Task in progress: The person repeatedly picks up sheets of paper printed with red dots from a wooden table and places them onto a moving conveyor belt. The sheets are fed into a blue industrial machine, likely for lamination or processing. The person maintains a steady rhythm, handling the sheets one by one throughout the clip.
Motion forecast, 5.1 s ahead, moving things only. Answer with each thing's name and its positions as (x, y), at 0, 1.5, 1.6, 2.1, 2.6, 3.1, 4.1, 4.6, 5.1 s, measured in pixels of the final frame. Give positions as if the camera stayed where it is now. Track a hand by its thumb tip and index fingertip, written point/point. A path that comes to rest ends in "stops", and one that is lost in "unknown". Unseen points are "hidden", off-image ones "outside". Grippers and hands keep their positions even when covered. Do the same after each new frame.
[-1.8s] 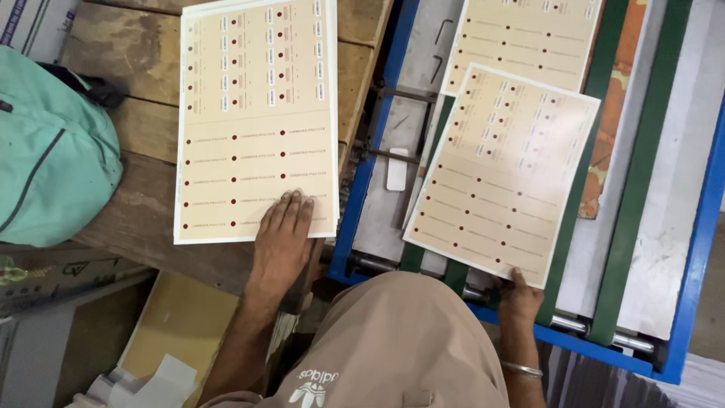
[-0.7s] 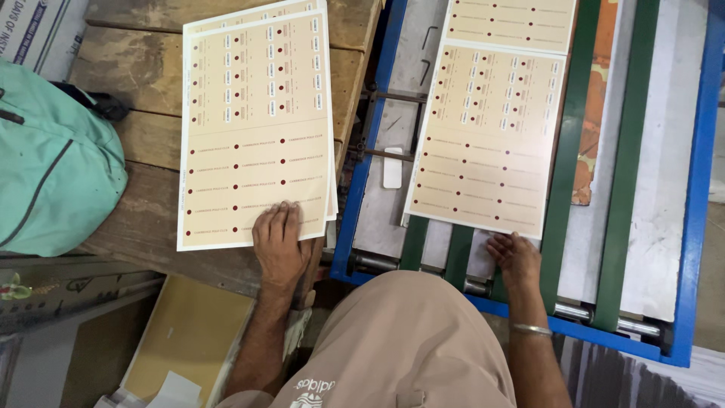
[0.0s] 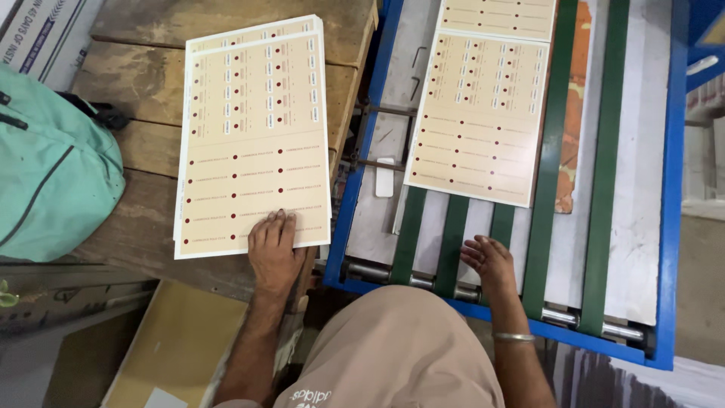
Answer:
beige sheet with red dots: (254, 142) (467, 184) (464, 186) (472, 163) (476, 136) (530, 80) stops
beige sheet with red dots: hidden (255, 126) (255, 125) (260, 121) (262, 122) (264, 120) (354, 145) (495, 163) (583, 173)
left hand: (302, 233)/(292, 214) (315, 222)/(298, 198) (316, 221)/(298, 197) (316, 218)/(298, 196) (309, 217)/(296, 197) (307, 223)/(301, 198) (363, 231)/(367, 199) (431, 304)/(449, 294) (418, 287)/(430, 287)
right hand: (484, 238)/(476, 238) (513, 269)/(518, 266) (506, 278)/(510, 272) (506, 249)/(507, 245) (518, 229)/(504, 232) (502, 244)/(490, 241) (416, 247)/(404, 222) (482, 212)/(474, 205) (517, 224)/(511, 217)

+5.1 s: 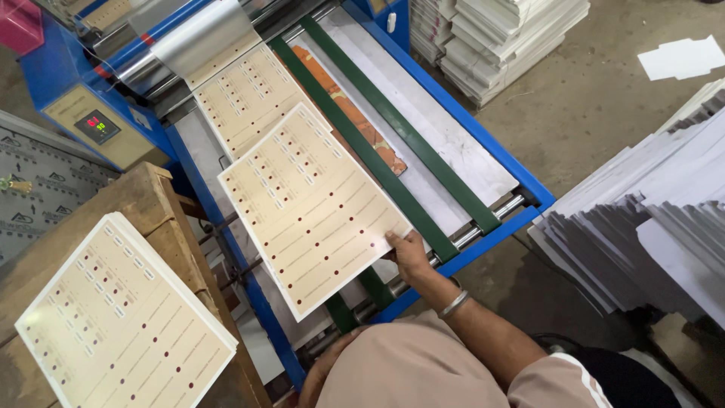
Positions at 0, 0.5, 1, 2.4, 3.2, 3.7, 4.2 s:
beige sheet with red dots: (314, 207) (337, 216) (333, 217) (157, 179) stops
beige sheet with red dots: (122, 323) (122, 323) (122, 323) (106, 338) (248, 245) (337, 213) (314, 198)
beige sheet with red dots: hidden hidden hidden hidden (78, 359) (78, 359) (91, 352)
left hand: (357, 346)/(374, 334) (328, 365)/(346, 346) (259, 382)/(251, 362) (238, 387)/(214, 366) (273, 351)/(236, 336) (231, 383)/(205, 366) (226, 377)/(204, 372)
right hand: (387, 231)/(381, 229) (412, 253)/(410, 251) (410, 263)/(408, 267) (367, 195)/(368, 195) (356, 237)/(351, 224) (422, 246)/(422, 236) (392, 226)/(395, 218)

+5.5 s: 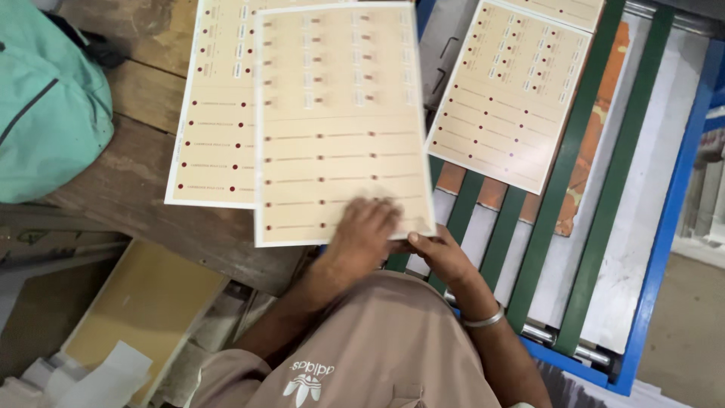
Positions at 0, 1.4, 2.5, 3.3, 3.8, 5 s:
beige sheet with red dots: (340, 125) (486, 186) (515, 125) (565, 60) stops
beige sheet with red dots: (217, 102) (217, 102) (290, 97) (285, 93) (394, 128) (493, 168)
left hand: (390, 240)/(396, 208) (330, 214)/(324, 190) (331, 214)/(318, 191) (301, 200)/(303, 176) (395, 237)/(389, 207) (328, 212)/(326, 188)
right hand: (414, 230)/(402, 218) (501, 285)/(507, 281) (514, 230)/(503, 228) (471, 225)/(459, 215) (474, 217)/(472, 205) (507, 264)/(509, 260)

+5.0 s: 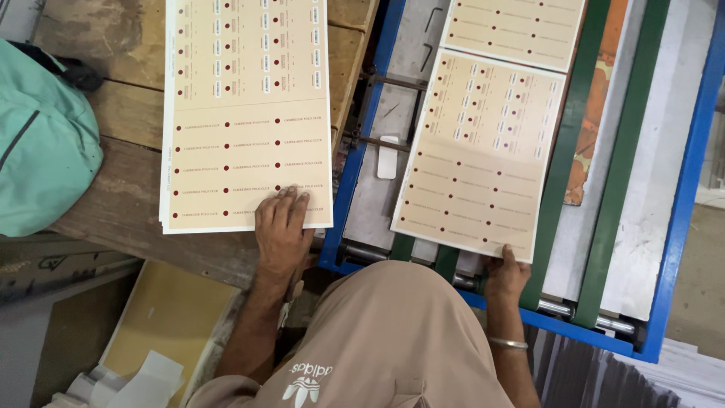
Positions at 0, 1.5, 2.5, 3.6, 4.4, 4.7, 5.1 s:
beige sheet with red dots: (480, 153) (521, 14) (521, 14) (521, 14) (521, 14) hidden hidden
beige sheet with red dots: (249, 111) (241, 118) (501, 140) (486, 137) (516, 12) stops
beige sheet with red dots: hidden hidden (247, 106) (254, 107) (247, 110) (270, 113) (358, 124)
left hand: (311, 218)/(304, 194) (296, 228)/(294, 199) (308, 216)/(297, 185) (321, 214)/(297, 192) (296, 223)/(295, 194) (327, 214)/(326, 178) (390, 239)/(383, 203)
right hand: (507, 246)/(509, 241) (475, 209)/(465, 206) (546, 223)/(552, 214) (506, 240)/(498, 237) (485, 219)/(477, 216) (430, 218)/(417, 204) (452, 203)/(449, 189)

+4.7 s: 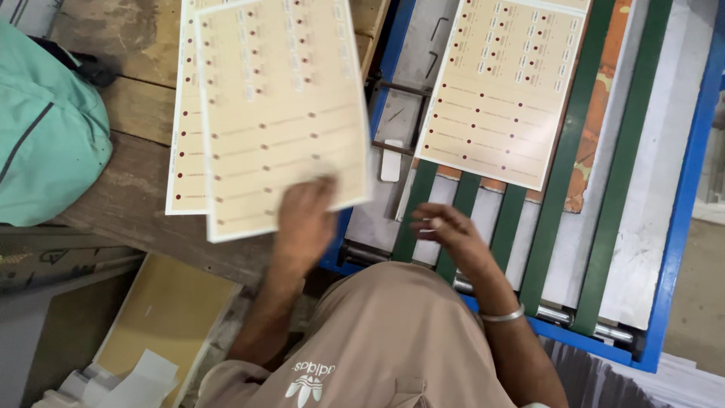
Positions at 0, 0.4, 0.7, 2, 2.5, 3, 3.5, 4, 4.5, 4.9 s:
beige sheet with red dots: (283, 113) (368, 125) (497, 130) (482, 152) (488, 127) (526, 14) stops
beige sheet with red dots: (189, 125) (189, 125) (189, 125) (189, 125) (273, 94) (261, 97) (298, 116) (488, 138) (485, 161) (483, 165)
left hand: (333, 215)/(334, 180) (395, 240)/(389, 204) (325, 214)/(308, 177) (334, 218)/(312, 190) (320, 210)/(308, 191) (281, 209)/(284, 179) (403, 241)/(398, 201) (318, 205)/(313, 177) (326, 213)/(317, 185) (327, 209)/(313, 184)
right hand: (435, 220)/(422, 208) (456, 207)/(453, 194) (537, 224)/(544, 212) (510, 247)/(513, 244) (517, 234)/(503, 232) (498, 232)/(487, 230) (420, 214)/(412, 202) (545, 229)/(549, 219) (518, 265)/(520, 261) (508, 275)/(509, 274)

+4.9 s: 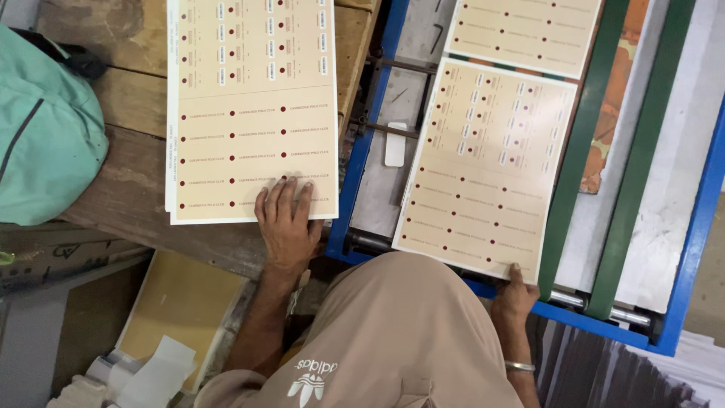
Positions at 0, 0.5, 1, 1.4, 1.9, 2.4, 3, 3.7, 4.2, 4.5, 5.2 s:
beige sheet with red dots: (487, 167) (497, 134) (516, 103) (580, 26) stops
beige sheet with red dots: (256, 100) (255, 101) (254, 92) (250, 99) (249, 95) (432, 156) (485, 181) (491, 178) (502, 115) (508, 100) (517, 65)
beige sheet with red dots: hidden hidden hidden hidden hidden (264, 88) (264, 88) (257, 94) (255, 89) (254, 87) (251, 95)
left hand: (323, 210)/(307, 185) (322, 208)/(305, 185) (317, 212)/(299, 185) (314, 212)/(299, 187) (296, 200)/(294, 171) (385, 233)/(369, 196) (329, 197)/(308, 172) (315, 198)/(303, 176) (316, 197)/(302, 175) (316, 196)/(300, 175) (302, 204)/(297, 180)
right hand: (516, 266)/(517, 263) (524, 225)/(524, 221) (531, 206)/(517, 204) (517, 201)/(506, 200) (457, 211)/(444, 201) (524, 234)/(528, 223) (522, 284)/(520, 276) (530, 278)/(530, 277) (541, 213)/(537, 212) (543, 202)/(533, 202) (494, 198)/(482, 192)

